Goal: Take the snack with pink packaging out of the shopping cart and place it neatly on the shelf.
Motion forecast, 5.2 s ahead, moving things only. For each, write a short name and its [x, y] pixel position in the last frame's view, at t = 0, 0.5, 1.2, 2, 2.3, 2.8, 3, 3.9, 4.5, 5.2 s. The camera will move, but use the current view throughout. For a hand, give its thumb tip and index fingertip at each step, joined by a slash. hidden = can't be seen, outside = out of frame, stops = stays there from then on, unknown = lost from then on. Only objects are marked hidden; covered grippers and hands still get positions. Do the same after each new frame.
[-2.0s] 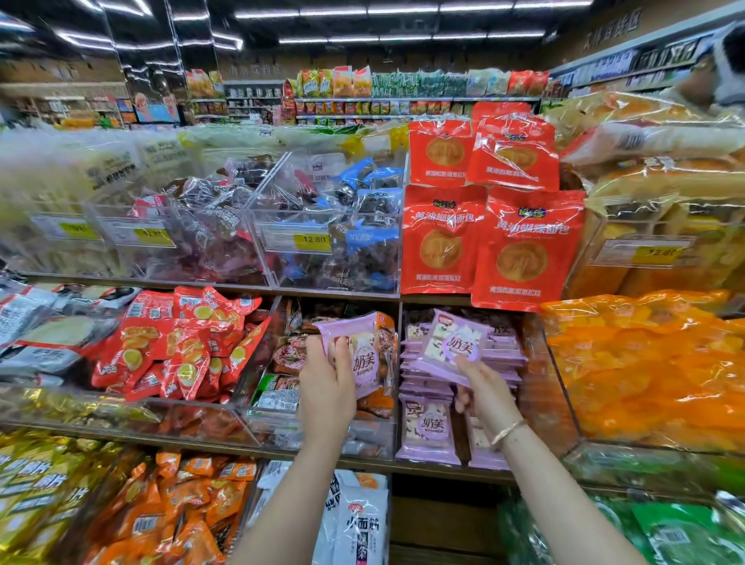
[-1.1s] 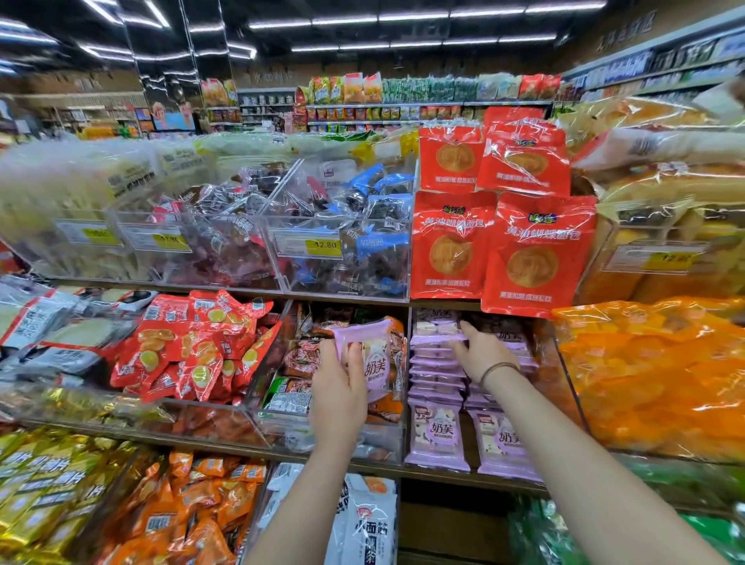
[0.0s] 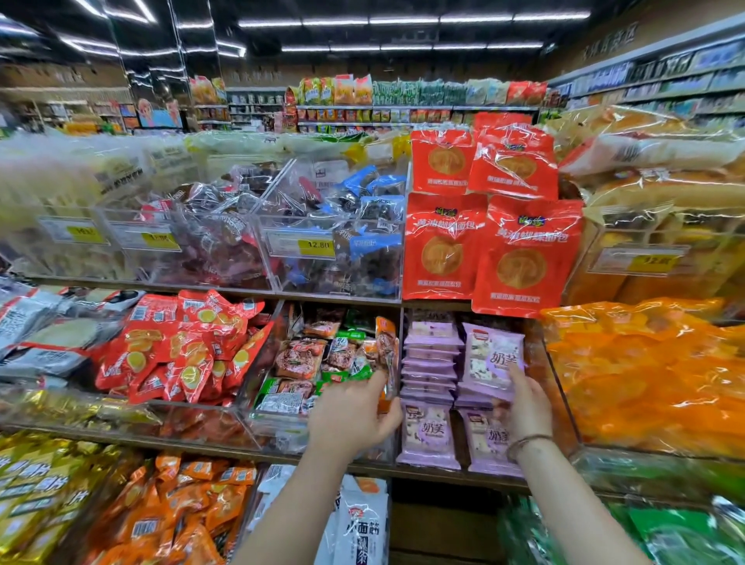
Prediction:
pink snack packet: [491, 359] [496, 337] [492, 334] [499, 338] stops
left hand: [397, 395]/[375, 398] [395, 398]/[377, 402] [408, 424]/[381, 402] outside outside unknown
right hand: [509, 360]/[501, 372] [490, 371]/[524, 363] [487, 375]/[479, 324] outside outside unknown

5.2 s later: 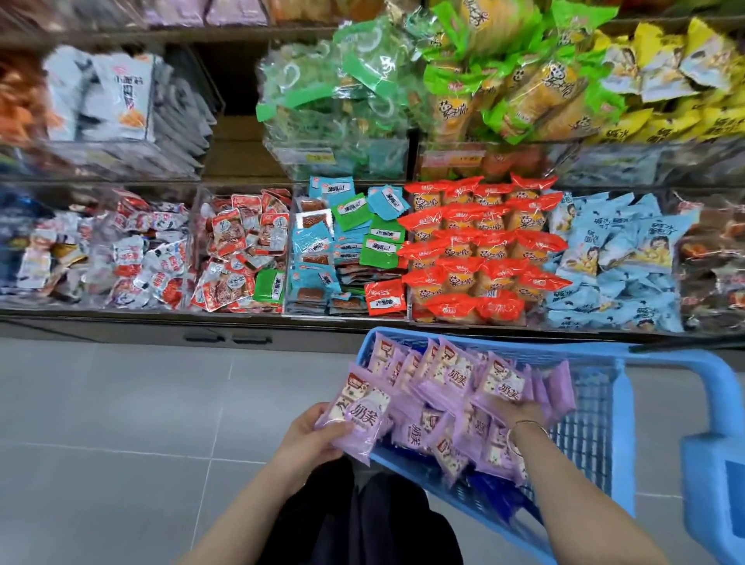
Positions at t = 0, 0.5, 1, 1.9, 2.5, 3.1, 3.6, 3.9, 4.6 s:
pink snack packet: hidden hidden [448, 373] [439, 370] [448, 390] [226, 381] [158, 277] [184, 173] outside
pink snack packet: [501, 384] [445, 409] [366, 406] [332, 403] [352, 407] [158, 376] [48, 301] [59, 191] [62, 58]
pink snack packet: [359, 412] [383, 405] hidden hidden hidden hidden hidden hidden hidden
left hand: [354, 430]/[348, 419] [381, 415]/[375, 399] [368, 409]/[356, 398] [335, 409]/[320, 398] [360, 409]/[342, 400] [139, 395]/[192, 369] [43, 310]/[98, 308] [44, 199]/[95, 215] [62, 62]/[82, 78]
right hand: [485, 397]/[508, 406] [451, 427]/[440, 423] [469, 380]/[463, 404] [425, 357]/[455, 375] [435, 386]/[423, 384] [224, 385]/[221, 382] [159, 274]/[156, 273] [192, 198]/[184, 174] [168, 10]/outside

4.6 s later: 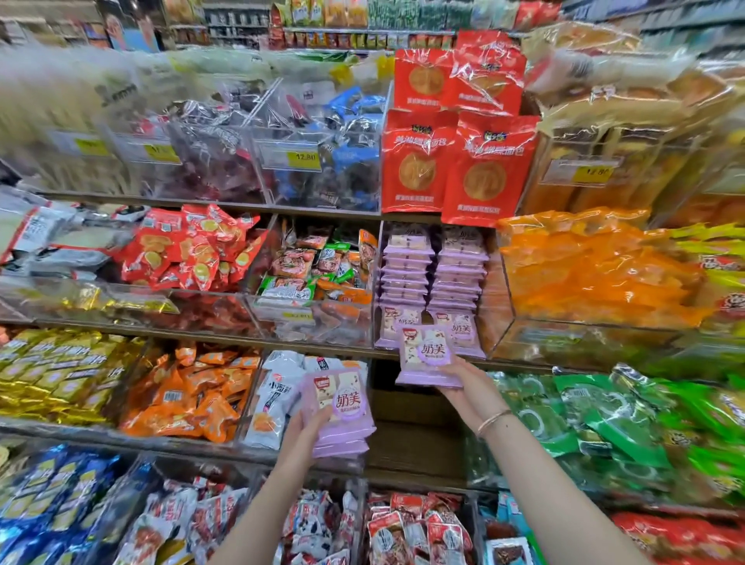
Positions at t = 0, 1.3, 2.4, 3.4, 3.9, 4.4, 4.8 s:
pink snack packet: [427, 354] [403, 317] stops
pink snack packet: [339, 402] [346, 408] [407, 238] stops
pink snack packet: hidden hidden [333, 418] [361, 410] [443, 281] [455, 238] [460, 238]
pink snack packet: hidden hidden hidden [324, 418] [357, 394] [352, 400] [352, 399]
left hand: [335, 403]/[316, 395] [335, 415]/[324, 410] [335, 413]/[325, 406] [315, 404]/[322, 411] [353, 395]/[353, 395] [348, 401]/[349, 401] [347, 399]/[352, 401]
right hand: [435, 365]/[430, 349] [362, 412]/[364, 418] [420, 242]/[418, 237] [369, 407]/[373, 414] [454, 292]/[445, 290] [465, 242]/[468, 247] [442, 286]/[451, 279]

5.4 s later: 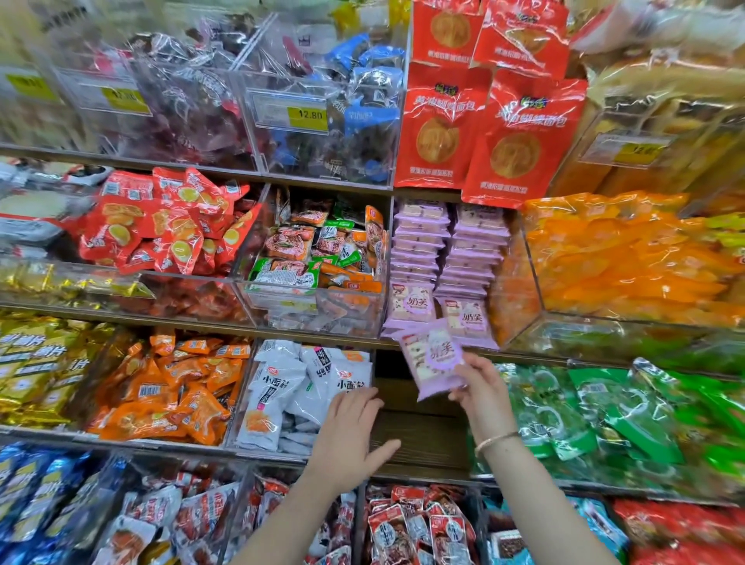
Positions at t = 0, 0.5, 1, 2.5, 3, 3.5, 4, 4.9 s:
pink snack packet: [432, 356] [469, 318] [466, 310] [473, 314] stops
left hand: [396, 437]/[382, 407] [379, 447]/[372, 420] [379, 449]/[372, 423] outside outside outside outside outside
right hand: [455, 368]/[457, 362] [481, 359]/[506, 339] [470, 336]/[457, 312] outside outside outside outside outside

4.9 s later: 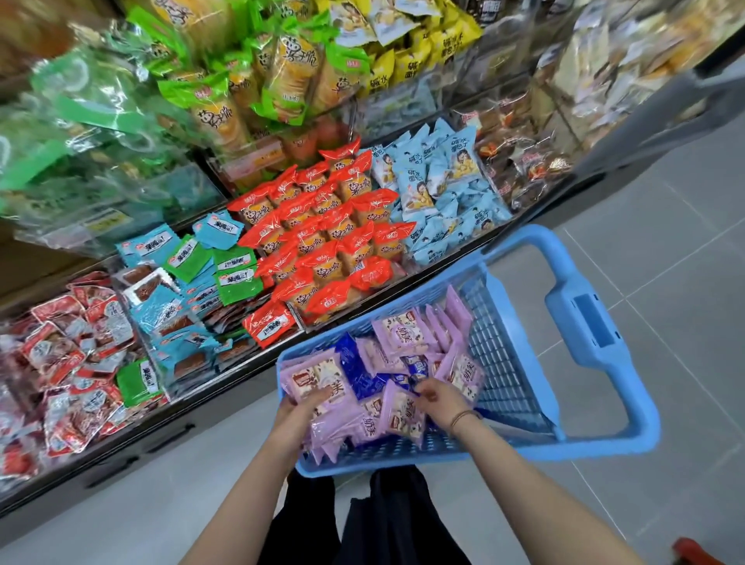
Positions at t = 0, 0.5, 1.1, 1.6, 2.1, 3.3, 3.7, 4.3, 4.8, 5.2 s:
pink snack packet: [403, 412] [398, 418] [391, 399] [223, 403] [48, 369] outside outside outside outside outside
pink snack packet: [320, 384] [268, 420] [217, 456] outside outside outside outside outside outside outside
left hand: [332, 392]/[322, 388] [286, 423]/[285, 415] [243, 449]/[247, 437] outside outside outside outside outside outside outside
right hand: [418, 397]/[415, 401] [403, 425]/[411, 395] [396, 395]/[398, 391] [245, 419]/[237, 406] [84, 381]/[63, 369] outside outside outside outside outside

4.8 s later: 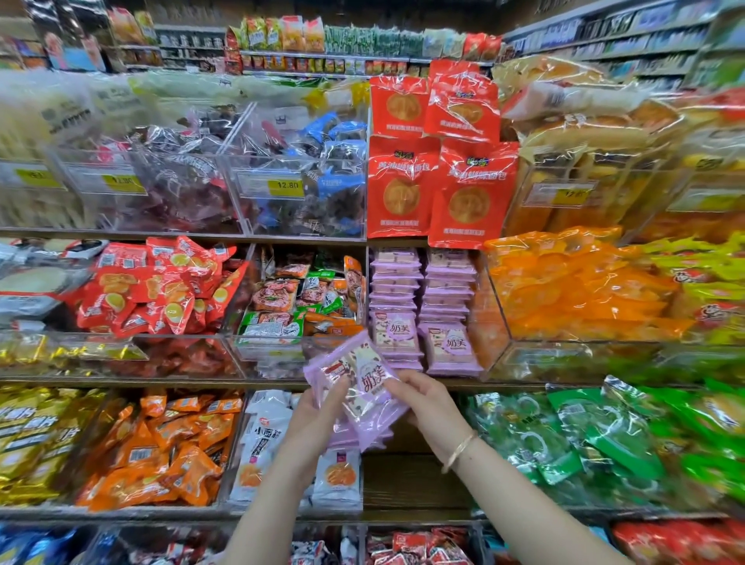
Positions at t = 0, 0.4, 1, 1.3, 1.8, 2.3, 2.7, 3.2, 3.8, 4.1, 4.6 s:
pink snack packet: [355, 380] [446, 342] [449, 335] [449, 335] [449, 335] [449, 335] [449, 335] hidden hidden hidden hidden
pink snack packet: hidden [321, 397] [328, 404] [361, 404] [418, 339] [393, 320] stops
pink snack packet: hidden hidden hidden hidden [302, 419] [292, 411] [377, 358] [449, 327] [448, 320] [450, 321] [454, 325]
left hand: [349, 372]/[337, 374] [321, 380]/[315, 379] [307, 381]/[322, 390] [327, 396]/[359, 401] [283, 407]/[300, 409] [275, 394]/[293, 399] [354, 344]/[371, 342] [380, 329]/[373, 317] [377, 334]/[375, 324] [376, 336]/[374, 325] [390, 387]/[373, 342]
right hand: [382, 382]/[376, 382] [460, 346]/[460, 350] [444, 380]/[459, 375] [370, 419]/[374, 413] [436, 339]/[438, 334] [407, 336]/[416, 319] [384, 362]/[384, 339] [456, 342]/[475, 338] [428, 363]/[438, 315] [428, 360]/[437, 307] [452, 393]/[449, 376]

